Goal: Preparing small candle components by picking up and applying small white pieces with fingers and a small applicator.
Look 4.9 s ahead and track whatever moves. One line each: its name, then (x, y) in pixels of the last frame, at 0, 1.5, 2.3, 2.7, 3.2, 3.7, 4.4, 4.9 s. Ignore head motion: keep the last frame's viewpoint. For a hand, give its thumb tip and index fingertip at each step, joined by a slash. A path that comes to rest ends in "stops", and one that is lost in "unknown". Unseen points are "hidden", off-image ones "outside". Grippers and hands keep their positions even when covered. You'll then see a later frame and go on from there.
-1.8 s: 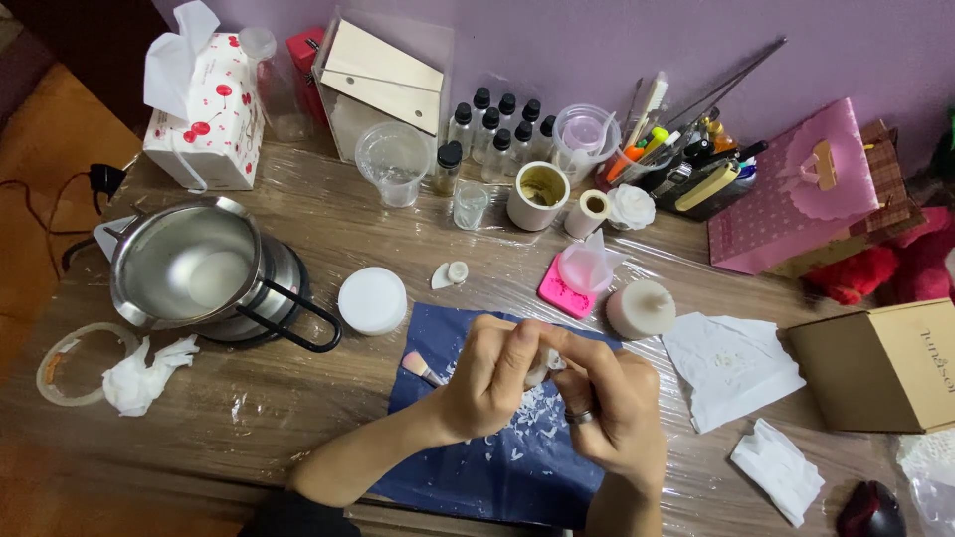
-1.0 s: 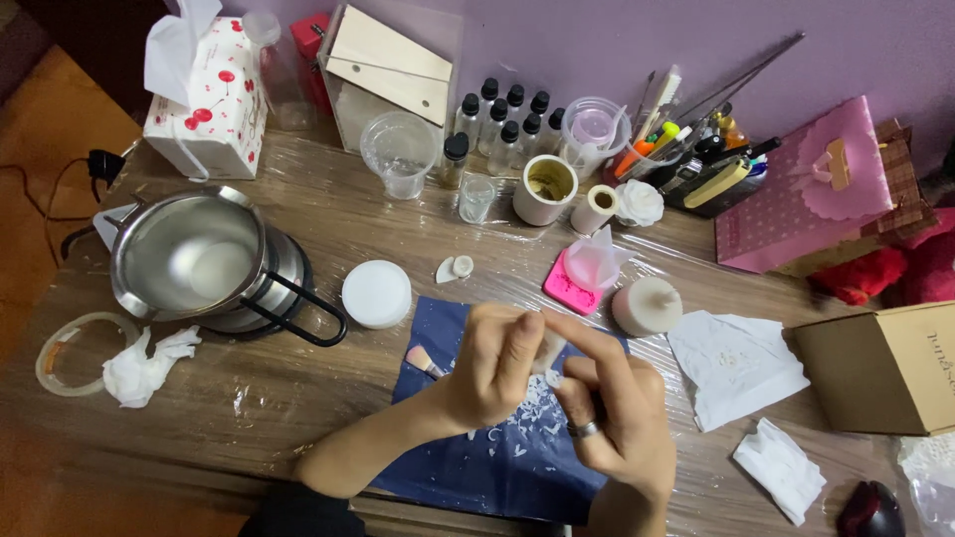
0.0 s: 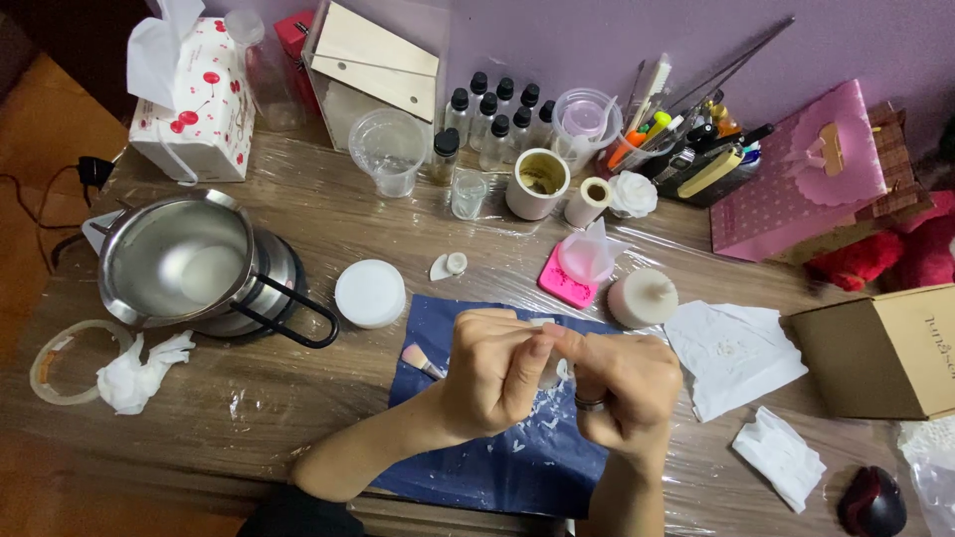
small white wax candle piece: (551, 371) (551, 381) (549, 378) (542, 368) (548, 382) (540, 366) (554, 389) (531, 359)
left hand: (543, 346)/(530, 375) (534, 360)/(541, 389) (532, 360)/(522, 380) (523, 352)/(524, 377) (532, 365)/(521, 382) (526, 341)/(522, 370) (539, 375)/(528, 386) (519, 321)/(511, 378)
right hand: (590, 367)/(554, 336) (576, 398)/(544, 344) (588, 390)/(546, 341) (552, 408)/(533, 333) (588, 396)/(543, 344) (552, 399)/(533, 327) (589, 387)/(545, 350) (546, 391)/(537, 321)

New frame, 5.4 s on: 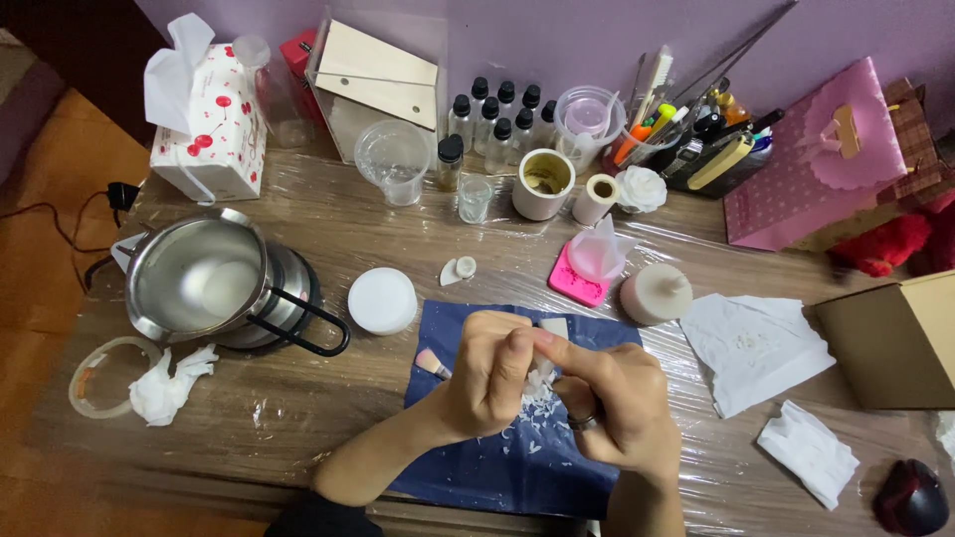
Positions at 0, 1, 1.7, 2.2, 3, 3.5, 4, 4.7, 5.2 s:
small white wax candle piece: (540, 365) (541, 365) (541, 371) (547, 376) (529, 369) (540, 379) (548, 380) (543, 387) (548, 390)
left hand: (528, 337)/(530, 375) (527, 350)/(514, 375) (527, 358)/(518, 370) (535, 352)/(525, 373) (515, 344)/(504, 373) (521, 359)/(518, 378) (538, 355)/(527, 379) (533, 368)/(521, 385) (538, 373)/(524, 386)
right hand: (585, 390)/(542, 343) (584, 389)/(539, 335) (571, 371)/(540, 335) (582, 359)/(546, 341) (547, 397)/(527, 335) (559, 399)/(531, 346) (573, 376)/(544, 355) (563, 415)/(541, 351) (564, 408)/(546, 360)

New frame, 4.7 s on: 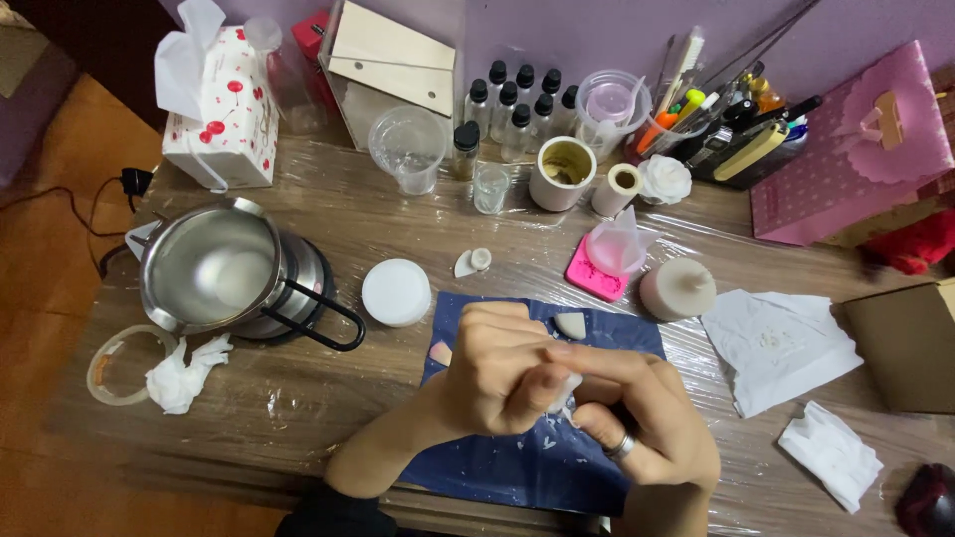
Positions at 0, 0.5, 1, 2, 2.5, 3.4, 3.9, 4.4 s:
small white wax candle piece: (564, 392) (570, 395) (576, 387) (555, 342) (565, 368) (560, 365) (555, 367) (553, 375)
left hand: (555, 374)/(540, 387) (561, 380)/(543, 389) (567, 368)/(543, 384) (542, 306)/(539, 360) (551, 344)/(538, 365) (548, 338)/(526, 364) (546, 348)/(531, 362) (546, 353)/(533, 367)
right hand: (584, 420)/(561, 352) (584, 412)/(566, 361) (594, 402)/(560, 343) (591, 373)/(569, 310) (577, 391)/(554, 333) (571, 396)/(553, 320) (565, 392)/(549, 330) (568, 386)/(545, 339)

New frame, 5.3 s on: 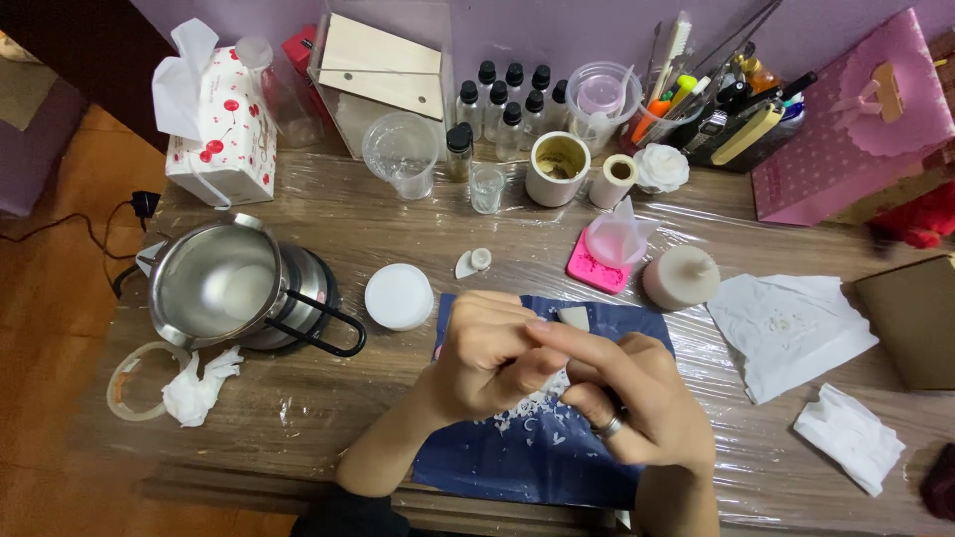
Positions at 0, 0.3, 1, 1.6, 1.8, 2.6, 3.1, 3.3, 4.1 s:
small white wax candle piece: (557, 382) (551, 383) (566, 363) (558, 359) (556, 353) (546, 346) (552, 324) (542, 325) (561, 316)
left hand: (553, 360)/(517, 370) (544, 363)/(518, 373) (553, 350)/(526, 370) (555, 310)/(516, 365) (552, 309)/(522, 357) (538, 325)/(543, 345) (538, 312)/(565, 329) (530, 306)/(555, 328) (543, 308)/(581, 301)
right hand: (570, 395)/(538, 329) (563, 397)/(533, 331) (597, 375)/(549, 325) (595, 351)/(546, 309) (594, 338)/(546, 295) (606, 365)/(590, 306) (592, 365)/(571, 344) (610, 358)/(574, 334) (597, 354)/(583, 335)

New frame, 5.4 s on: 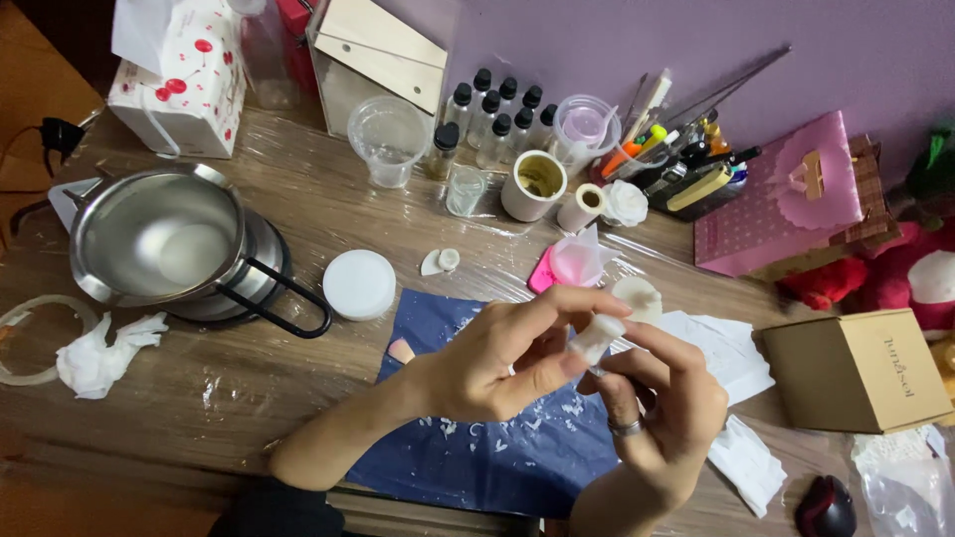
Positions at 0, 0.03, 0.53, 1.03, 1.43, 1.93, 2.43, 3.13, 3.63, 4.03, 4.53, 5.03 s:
small white wax candle piece: (594, 340) (594, 342) (581, 354) (579, 376) (578, 356) (573, 364) (568, 387) (581, 350) (574, 329) (574, 328) (594, 323) (600, 325)
small thin metal carving tool: (598, 371) (598, 373) (597, 378) (588, 391) (590, 376) (594, 384) (585, 397) (583, 363) (572, 357) (563, 351) (581, 353) (599, 355)
left hand: (583, 359)/(618, 310) (584, 363)/(617, 311) (586, 394)/(606, 325) (593, 406)/(621, 351) (593, 395)/(618, 334) (585, 408)/(610, 340) (587, 422)/(611, 362) (581, 384)/(592, 340) (578, 375)/(606, 300) (575, 369)/(601, 307) (584, 362)/(609, 277) (585, 344)/(600, 323)
right hand: (605, 380)/(628, 328) (607, 384)/(629, 331) (609, 381)/(610, 351) (598, 397)/(597, 401) (606, 388)/(591, 385) (617, 391)/(586, 381) (602, 406)/(580, 403) (598, 366)/(589, 359) (584, 364)/(571, 369) (576, 357)/(564, 364) (590, 363)/(611, 316) (610, 362)/(633, 315)

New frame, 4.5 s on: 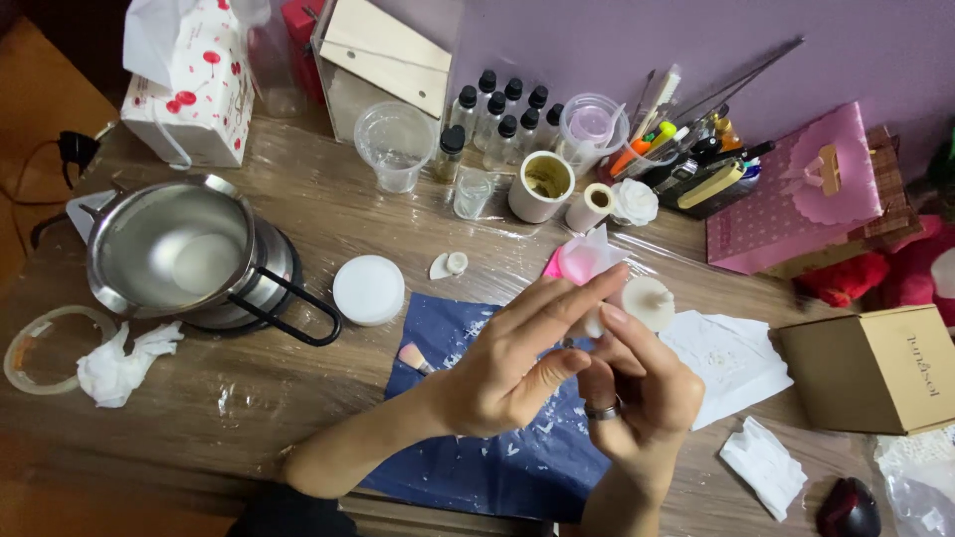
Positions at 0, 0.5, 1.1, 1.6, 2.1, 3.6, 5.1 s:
small white wax candle piece: (595, 321) (602, 323) (597, 345) (596, 348) (576, 340) (585, 321) (573, 357)
small thin metal carving tool: (583, 351) (602, 353) (595, 365) (589, 376) hidden (588, 345) hidden
left hand: (585, 361)/(610, 274) (586, 342)/(601, 320) (594, 378)/(578, 360) (586, 385)/(582, 366) (581, 363)/(564, 361) (574, 347)/(574, 325) (575, 384)/(561, 352)
right hand: (593, 361)/(614, 313) (613, 360)/(636, 312) (607, 364)/(614, 324) (602, 378)/(611, 321) (602, 357)/(593, 315) (599, 362)/(587, 276) (597, 379)/(607, 293)

